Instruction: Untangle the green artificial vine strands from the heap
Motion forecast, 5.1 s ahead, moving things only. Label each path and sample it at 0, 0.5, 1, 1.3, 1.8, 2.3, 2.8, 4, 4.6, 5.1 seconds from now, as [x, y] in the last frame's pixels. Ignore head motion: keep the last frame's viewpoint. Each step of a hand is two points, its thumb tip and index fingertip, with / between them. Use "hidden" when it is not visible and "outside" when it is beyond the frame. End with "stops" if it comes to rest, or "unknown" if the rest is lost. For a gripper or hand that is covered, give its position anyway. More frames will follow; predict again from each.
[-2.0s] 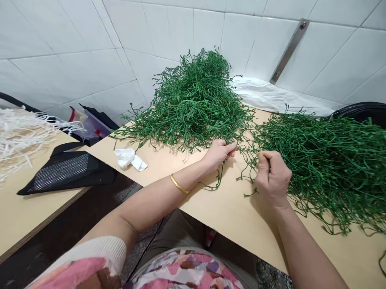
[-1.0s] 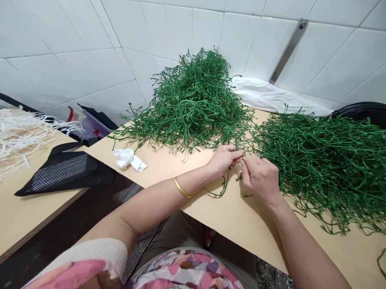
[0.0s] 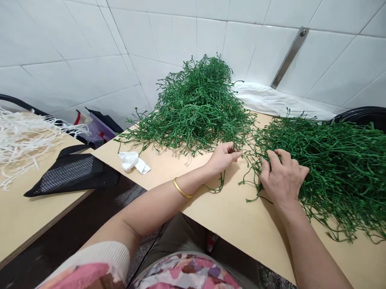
left hand: [245, 154]/[237, 157] [253, 167]/[245, 168] [251, 167]/[243, 167] [249, 162]/[244, 160] [248, 165]/[245, 162] [254, 164]/[247, 164] [246, 156]/[239, 156] [247, 154]/[237, 157] [250, 160]/[242, 163] [250, 161]/[245, 162]
right hand: [266, 161]/[268, 153] [268, 161]/[262, 156] [254, 165]/[250, 162] [253, 164]/[249, 161] [251, 166]/[247, 163] [256, 167]/[251, 163] [254, 165]/[250, 164] [248, 180]/[241, 172] [249, 166]/[242, 164] [252, 166]/[246, 158]

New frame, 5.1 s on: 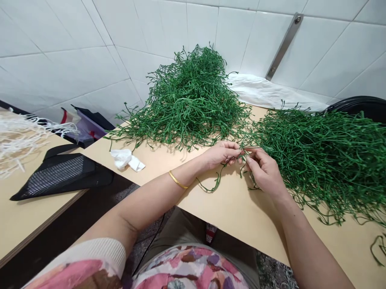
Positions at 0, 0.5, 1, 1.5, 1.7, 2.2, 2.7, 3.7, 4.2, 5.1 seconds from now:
left hand: [245, 153]/[240, 154] [241, 153]/[238, 154] [239, 152]/[235, 153] [243, 154]/[237, 154] [247, 159]/[235, 157] [240, 161]/[233, 159] [242, 160]/[235, 159] [244, 160]/[234, 159] [246, 158]/[239, 158] [244, 166]/[243, 166]
right hand: [247, 158]/[241, 151] [244, 161]/[239, 154] [242, 161]/[239, 154] [243, 160]/[240, 157] [244, 159]/[242, 161] [244, 158]/[241, 160] [242, 156]/[237, 163] [244, 156]/[242, 161] [248, 153]/[240, 156] [246, 158]/[245, 166]

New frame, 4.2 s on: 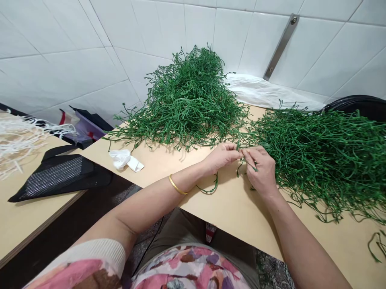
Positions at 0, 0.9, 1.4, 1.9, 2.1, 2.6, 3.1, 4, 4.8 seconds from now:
left hand: [244, 157]/[237, 157] [242, 166]/[241, 165] [244, 164]/[241, 161] [241, 156]/[233, 156] [245, 151]/[236, 158] [247, 160]/[243, 160] [241, 150]/[238, 151] [241, 151]/[237, 153] [244, 155]/[237, 156]
right hand: [246, 153]/[239, 155] [244, 157]/[243, 165] [250, 156]/[249, 163] [244, 151]/[246, 162] [245, 152]/[245, 161] [245, 153]/[244, 162] [261, 144]/[257, 156] [279, 144]/[296, 136] [250, 153]/[248, 154]

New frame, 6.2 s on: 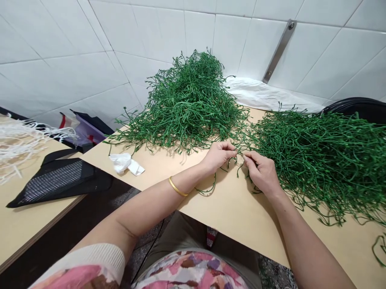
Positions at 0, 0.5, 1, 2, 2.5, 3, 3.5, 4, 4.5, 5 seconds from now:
left hand: [240, 153]/[236, 153] [243, 159]/[238, 156] [240, 160]/[239, 159] [239, 160]/[240, 158] [245, 165]/[238, 163] [248, 169]/[237, 164] [241, 152]/[237, 154] [242, 152]/[238, 155] [245, 157]/[243, 154] [245, 160]/[246, 149]
right hand: [245, 158]/[241, 160] [244, 157]/[242, 164] [242, 161]/[237, 157] [244, 160]/[241, 161] [243, 158]/[245, 167] [250, 155]/[250, 167] [262, 149]/[257, 154] [245, 157]/[243, 160] [244, 156]/[244, 158] [244, 156]/[242, 155]

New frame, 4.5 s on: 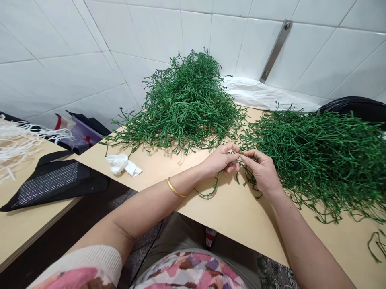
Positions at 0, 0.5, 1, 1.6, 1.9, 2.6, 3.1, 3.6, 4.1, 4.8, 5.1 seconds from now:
left hand: [242, 156]/[241, 153] [242, 160]/[244, 149] [240, 161]/[243, 145] [240, 161]/[243, 146] [241, 161]/[243, 148] [239, 160]/[242, 153] [238, 161]/[239, 159] [242, 159]/[235, 160] [243, 161]/[235, 165] [241, 151]/[240, 155] [243, 154]/[244, 159]
right hand: [242, 156]/[241, 158] [241, 156]/[240, 155] [239, 157]/[238, 157] [240, 158]/[239, 159] [240, 158]/[240, 160] [239, 158]/[242, 164] [239, 159]/[244, 162] [242, 157]/[239, 160] [243, 158]/[243, 165] [267, 146]/[262, 153] [258, 151]/[266, 145]

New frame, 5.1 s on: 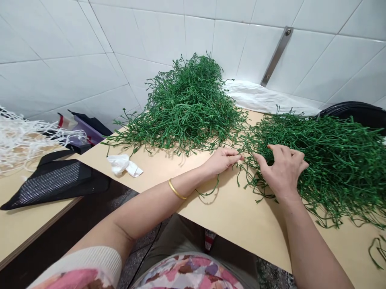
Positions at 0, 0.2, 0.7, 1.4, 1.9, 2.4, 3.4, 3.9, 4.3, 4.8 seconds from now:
green artificial vine strand: [218, 179] [218, 180] [217, 184] [241, 157] [242, 162] [241, 160] [237, 160] [240, 159] [240, 162] [240, 164]
left hand: [244, 157]/[245, 162] [244, 159]/[246, 163] [247, 160]/[246, 161] [247, 152]/[240, 152] [248, 153]/[243, 156] [248, 153]/[243, 153] [240, 147]/[234, 149] [242, 146]/[239, 150] [245, 149]/[245, 155] [247, 155]/[240, 159]
right hand: [259, 153]/[267, 147] [273, 150]/[269, 148] [252, 157]/[250, 155] [249, 162]/[248, 148] [254, 157]/[252, 156] [259, 156]/[255, 155] [282, 152]/[280, 143] [248, 161]/[243, 156] [249, 159]/[246, 155] [246, 159]/[244, 160]

